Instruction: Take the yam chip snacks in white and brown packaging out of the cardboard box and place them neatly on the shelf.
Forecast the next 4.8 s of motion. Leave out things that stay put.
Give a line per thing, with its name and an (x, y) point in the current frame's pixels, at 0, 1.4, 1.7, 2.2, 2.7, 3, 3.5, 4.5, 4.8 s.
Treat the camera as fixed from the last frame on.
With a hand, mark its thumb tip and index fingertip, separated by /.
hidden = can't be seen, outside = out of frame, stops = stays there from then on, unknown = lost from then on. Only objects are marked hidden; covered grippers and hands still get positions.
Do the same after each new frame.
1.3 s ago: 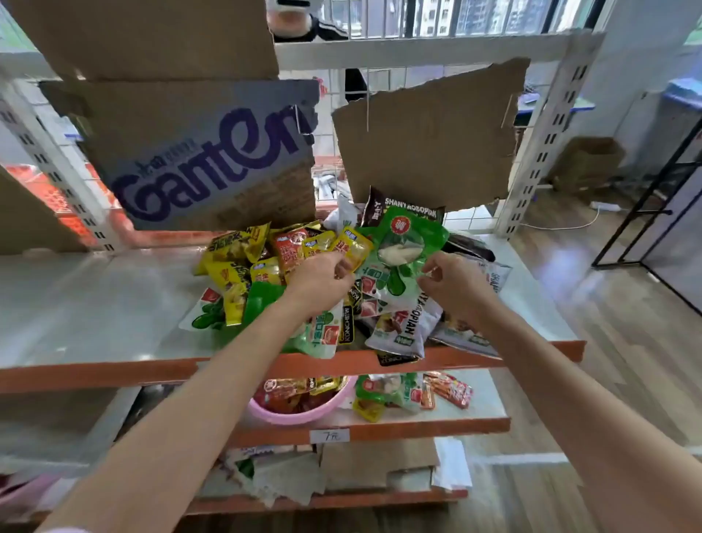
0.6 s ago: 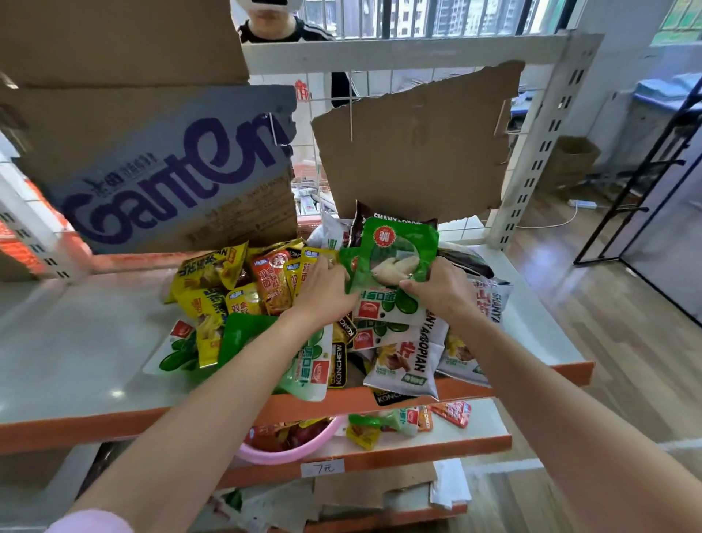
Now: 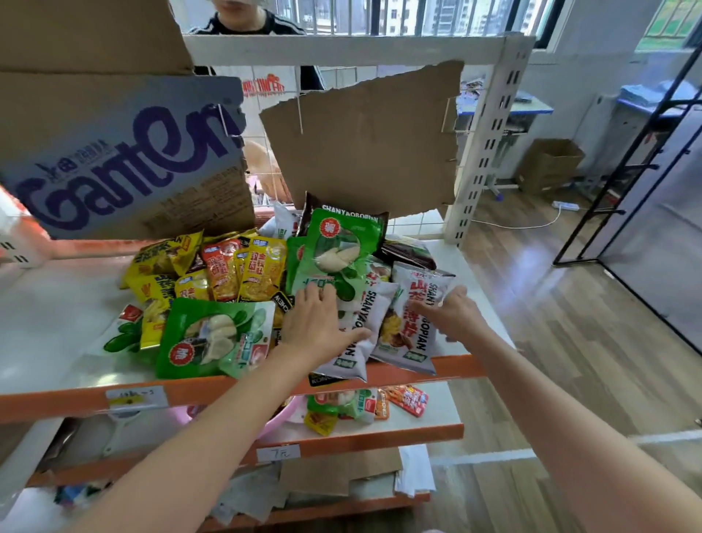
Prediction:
white yam chip bag: (356, 330) (249, 384) (189, 400) (206, 404) outside outside outside outside outside
white yam chip bag: (412, 316) (330, 328) (320, 333) (302, 360) (116, 447) outside outside outside outside
left hand: (372, 328)/(330, 291) (257, 366)/(262, 364) (191, 381)/(201, 381) (216, 387)/(216, 382) outside outside outside outside outside
right hand: (408, 301)/(443, 304) (314, 328)/(324, 317) (299, 330)/(330, 318) (275, 367)/(299, 345) (41, 475)/(103, 428) outside outside outside outside

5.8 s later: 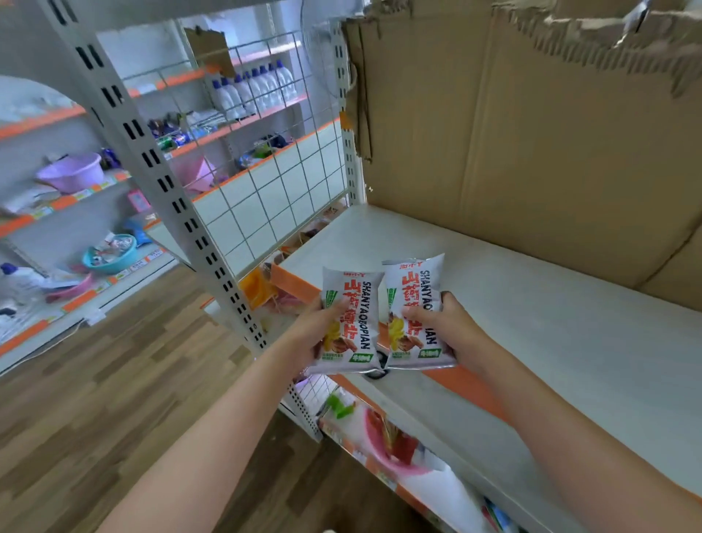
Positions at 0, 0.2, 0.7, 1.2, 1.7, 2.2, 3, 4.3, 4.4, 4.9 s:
white yam chip bag: (349, 321) (344, 297) (354, 269) (362, 243) (368, 228) (372, 223) (360, 224) stops
white yam chip bag: (416, 312) (407, 294) (406, 281) (401, 251) (400, 234) (401, 233) stops
left hand: (351, 301)/(351, 299) (347, 278)/(349, 283) (360, 251)/(358, 253) (364, 224)/(358, 216) (367, 214)/(367, 214) (370, 213)/(368, 214) (440, 300)/(440, 295) outside outside outside
right hand: (399, 312)/(414, 302) (390, 293)/(405, 285) (388, 271)/(405, 271) (392, 239)/(420, 243) (394, 220)/(411, 220) (396, 221)/(415, 217) (472, 342)/(478, 334) unknown

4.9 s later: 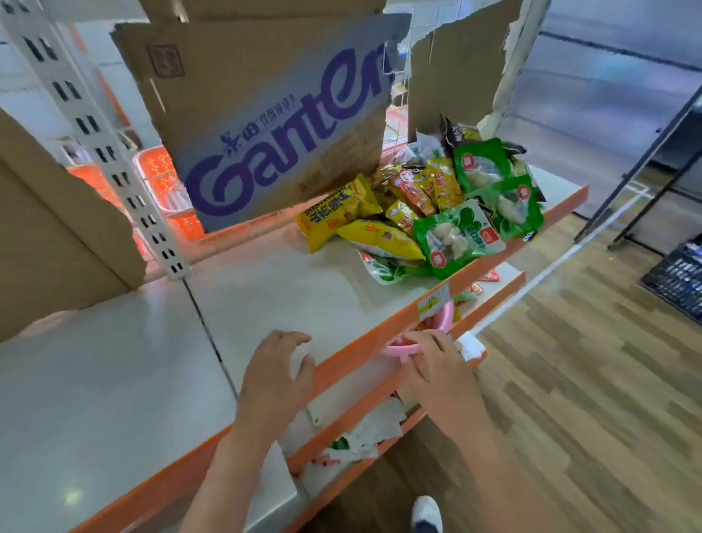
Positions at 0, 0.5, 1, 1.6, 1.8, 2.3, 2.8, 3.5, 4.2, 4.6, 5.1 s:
brown yam chip bag: (461, 133) (461, 133) (461, 133) (461, 133) (461, 133) (467, 139) (501, 79) (482, 230) (493, 486) outside outside
white yam chip bag: hidden (513, 167) (513, 167) (513, 167) (513, 167) (511, 168) (551, 122) (512, 166) (507, 370) (434, 471) outside
left hand: (308, 354)/(310, 337) (422, 296)/(418, 283) (436, 223)/(435, 214) (474, 144)/(469, 139) (478, 123)/(472, 119) (476, 144)/(453, 131) (500, 97)/(482, 73) (489, 233)/(479, 233) (497, 461)/(471, 485) outside outside
right hand: (405, 352)/(399, 332) (500, 287)/(494, 273) (498, 221)/(495, 210) (527, 162)/(522, 156) (533, 161)/(528, 157) (498, 174)/(502, 174) (531, 126)/(537, 110) (501, 185)/(488, 152) (484, 391)/(458, 358) (413, 497)/(377, 458) outside

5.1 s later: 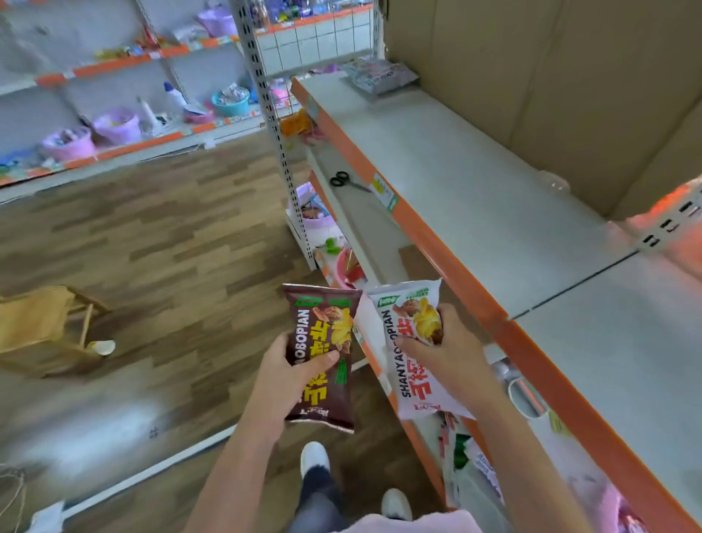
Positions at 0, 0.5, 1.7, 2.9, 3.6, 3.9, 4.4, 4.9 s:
brown yam chip bag: (320, 355) (236, 260) (273, 145) (327, 110) (332, 102) (333, 108) (335, 99) (330, 94)
white yam chip bag: (417, 348) (299, 251) (307, 128) (345, 106) (354, 111) (351, 108) (350, 110) (346, 99)
left hand: (340, 356)/(319, 337) (241, 250)/(231, 239) (275, 128)/(274, 126) (328, 79)/(327, 90) (331, 85)/(334, 77) (329, 82)/(346, 86) (334, 78)/(327, 80) (317, 81)/(330, 67)
right hand: (395, 335)/(415, 314) (284, 241)/(302, 229) (301, 117)/(315, 117) (345, 93)/(354, 101) (358, 92)/(379, 101) (361, 96)/(374, 86) (347, 97)/(375, 101) (345, 92)/(372, 82)

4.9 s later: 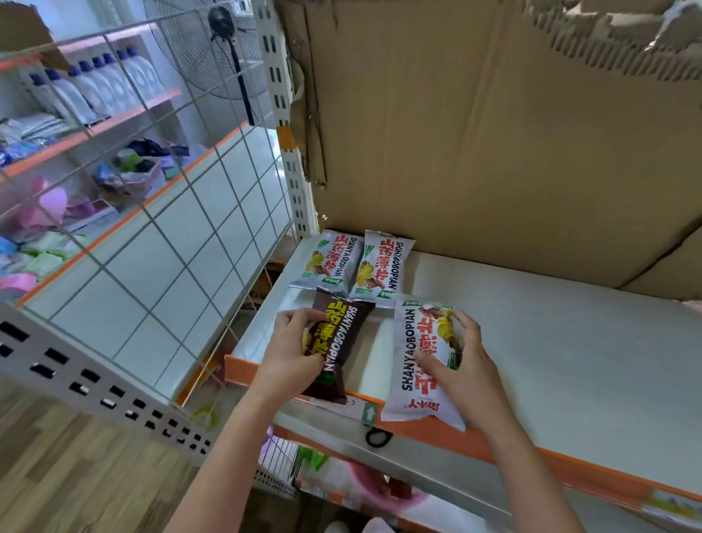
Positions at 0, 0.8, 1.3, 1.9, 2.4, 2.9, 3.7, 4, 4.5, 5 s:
brown yam chip bag: (330, 344) (337, 345) (334, 347) (321, 345) (302, 340) (291, 331) (298, 319) (293, 322) (298, 339) hidden
white yam chip bag: (424, 363) (412, 365) (421, 366) (383, 373) (379, 368) (359, 355) (360, 338) (360, 339) (350, 337) (350, 337)
left hand: (318, 351)/(330, 315) (345, 345)/(335, 311) (344, 346)/(334, 313) (331, 341)/(321, 309) (316, 342)/(301, 302) (310, 346)/(293, 302) (320, 330)/(302, 288) (316, 334)/(303, 295) (463, 432)/(449, 423) outside
right hand: (415, 351)/(445, 309) (419, 354)/(418, 322) (449, 354)/(438, 335) (395, 383)/(408, 334) (365, 351)/(381, 306) (345, 344)/(363, 307) (339, 325)/(367, 287) (351, 332)/(375, 300) (544, 483)/(544, 456) outside

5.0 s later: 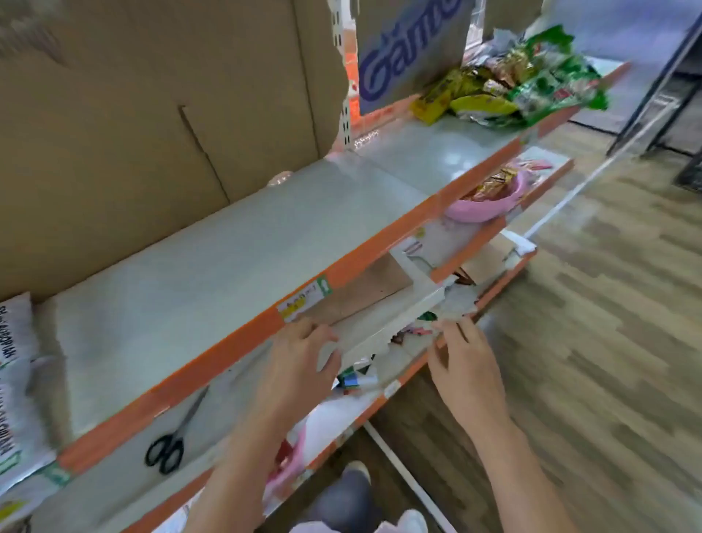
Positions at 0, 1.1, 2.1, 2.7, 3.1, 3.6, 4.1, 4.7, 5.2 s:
white yam chip bag: (501, 43) (501, 43) (501, 43) (501, 43) (501, 43) (505, 44) (508, 36) outside (574, 74)
brown yam chip bag: hidden hidden (561, 34) (561, 34) (561, 34) (549, 34) (536, 41) outside (591, 41)
left hand: (334, 359)/(335, 347) (525, 173)/(520, 169) (544, 101)/(542, 99) (584, 86)/(579, 83) (569, 58)/(563, 56) (519, 32)/(499, 30) (522, 28)/(511, 28) outside (583, 35)/(562, 51)
right hand: (431, 350)/(431, 331) (588, 176)/(582, 167) (603, 106)/(601, 98) (620, 76)/(613, 71) (597, 53)/(589, 47) (559, 23)/(554, 24) (544, 33)/(544, 28) outside (599, 34)/(597, 24)

